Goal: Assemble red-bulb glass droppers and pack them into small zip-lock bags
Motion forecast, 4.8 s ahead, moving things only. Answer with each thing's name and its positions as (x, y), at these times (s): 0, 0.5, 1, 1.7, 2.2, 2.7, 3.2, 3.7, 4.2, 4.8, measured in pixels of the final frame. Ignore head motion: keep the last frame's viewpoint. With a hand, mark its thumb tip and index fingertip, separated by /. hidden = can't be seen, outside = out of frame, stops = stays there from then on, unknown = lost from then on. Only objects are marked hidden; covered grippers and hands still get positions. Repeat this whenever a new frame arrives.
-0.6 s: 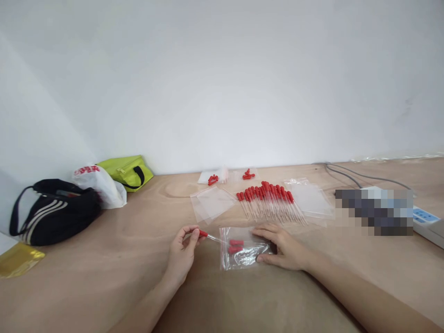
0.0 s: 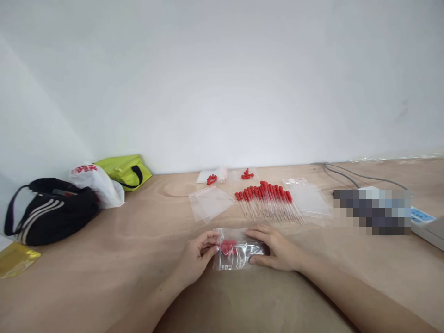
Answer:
red-bulb glass dropper: hidden (242, 206) (243, 204) (196, 234) (202, 237) (202, 238) (205, 237) (225, 243) (239, 240) hidden
left hand: (220, 247)/(220, 238) (214, 234)/(215, 228) (241, 188)/(238, 186) (184, 223)/(179, 224) (192, 227)/(186, 229) (191, 227)/(184, 228) (196, 233)/(188, 235) (211, 248)/(209, 241) (222, 242)/(220, 234) (242, 196)/(241, 196)

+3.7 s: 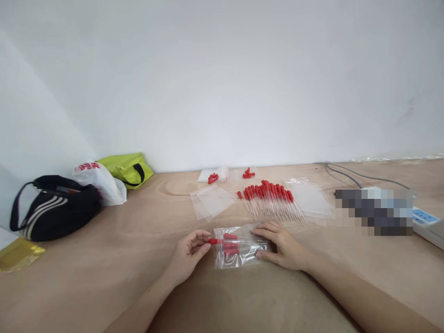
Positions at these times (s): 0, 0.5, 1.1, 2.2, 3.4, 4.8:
small clear zip-lock bag: (240, 247) (241, 246) (241, 247) (240, 246) (242, 250) (177, 212)
red-bulb glass dropper: (225, 241) (240, 239) hidden hidden hidden hidden
red-bulb glass dropper: (244, 204) (244, 204) (245, 204) (200, 244) (242, 259) hidden
left hand: (212, 246)/(210, 239) (223, 241)/(221, 233) (243, 195)/(242, 195) (194, 234)/(188, 233) (224, 264)/(216, 262) (176, 214)/(177, 211)
right hand: (258, 258)/(250, 234) (257, 259)/(249, 235) (257, 259)/(249, 235) (257, 259)/(250, 236) (259, 273)/(247, 241) (260, 274)/(248, 238)

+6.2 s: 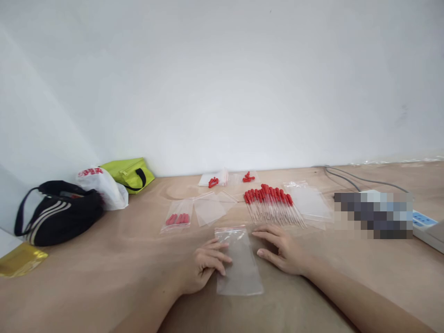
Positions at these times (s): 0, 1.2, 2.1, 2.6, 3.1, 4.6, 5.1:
small clear zip-lock bag: (237, 261) (230, 253) (231, 254) (233, 257) (238, 255) (242, 255) (244, 257)
red-bulb glass dropper: hidden hidden hidden hidden (252, 205) (247, 249) (243, 256)
left hand: (215, 259)/(224, 275) (235, 272)/(242, 248) (235, 274)/(243, 249) (231, 266)/(238, 240) (228, 264)/(234, 244) (234, 265)/(237, 249) (223, 262)/(229, 247)
right hand: (259, 255)/(250, 236) (258, 263)/(251, 247) (262, 286)/(247, 254) (264, 308)/(242, 276) (254, 207)/(251, 204) (258, 253)/(258, 250) (258, 214)/(254, 216)

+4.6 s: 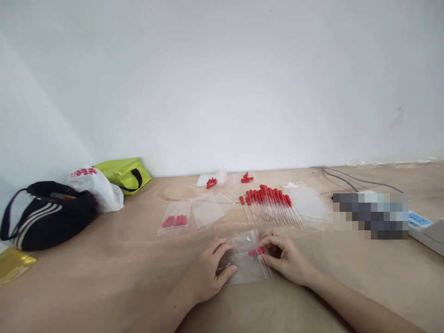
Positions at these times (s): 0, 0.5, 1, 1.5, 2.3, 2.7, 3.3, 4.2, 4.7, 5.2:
small clear zip-lock bag: (241, 258) (243, 260) (243, 260) (246, 256) (249, 258) stops
red-bulb glass dropper: (246, 211) (246, 211) (241, 205) (282, 229) (247, 254) (246, 258) stops
red-bulb glass dropper: hidden hidden hidden hidden hidden (254, 206) (274, 218) (245, 253) stops
red-bulb glass dropper: hidden hidden hidden hidden hidden hidden hidden (254, 211) (252, 208) (275, 221)
left hand: (232, 268)/(236, 252) (221, 266)/(228, 250) (220, 274)/(220, 266) (224, 270)/(223, 266) (229, 272)/(237, 253) (229, 273)/(236, 255) (227, 274)/(231, 261) (226, 274)/(231, 249) (228, 274)/(234, 255) (227, 274)/(230, 261)
right hand: (258, 256)/(257, 253) (257, 215)/(253, 218) (247, 205)/(243, 197) (282, 225)/(290, 209) (266, 246)/(259, 250) (255, 205)/(254, 202) (271, 208)/(277, 193) (264, 248)/(258, 259) (252, 207)/(248, 205) unknown

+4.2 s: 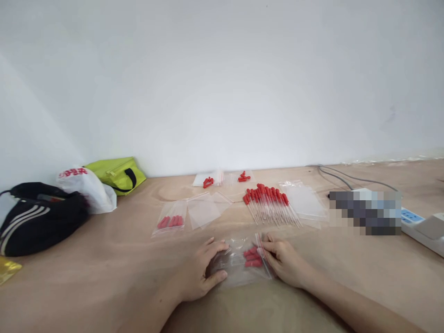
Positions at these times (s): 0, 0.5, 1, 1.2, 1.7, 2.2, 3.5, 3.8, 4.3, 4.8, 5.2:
red-bulb glass dropper: (250, 211) (249, 208) (272, 220) (284, 227) (252, 246) (244, 248) (238, 244) stops
red-bulb glass dropper: hidden hidden hidden hidden hidden hidden hidden hidden (257, 203) (278, 221) (280, 226)
left hand: (223, 276)/(228, 250) (225, 276)/(231, 256) (224, 276)/(227, 262) (225, 276)/(229, 260) (225, 275)/(231, 252) (225, 275)/(232, 252) (223, 273)/(236, 260) (223, 272)/(236, 259) (223, 274)/(236, 260) (224, 274)/(238, 257) (225, 274)/(238, 256)
right hand: (261, 248)/(255, 259) (249, 207)/(245, 205) unknown

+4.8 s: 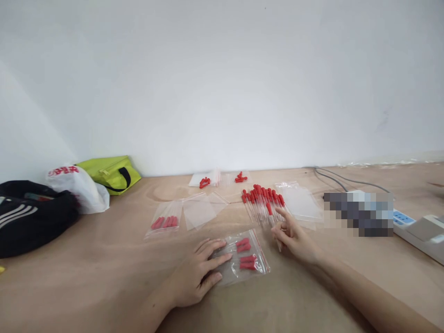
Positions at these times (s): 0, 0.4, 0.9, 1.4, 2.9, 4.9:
small clear zip-lock bag: (239, 257) (239, 256) (239, 257) (239, 256) (184, 252) (166, 215)
small clear zip-lock bag: (199, 213) (199, 213) (199, 213) (199, 213) (199, 213) (235, 263)
red-bulb glass dropper: (273, 223) (275, 228) (268, 232) (264, 237) hidden hidden
left hand: (219, 276)/(233, 258) (219, 276)/(233, 258) (217, 276)/(229, 258) (217, 274)/(226, 247) (192, 230)/(186, 226) (221, 269)/(236, 252)
right hand: (272, 226)/(272, 211) (269, 232)/(281, 206) (273, 224)/(275, 221) (268, 233)/(275, 231) (250, 241)/(245, 235) unknown

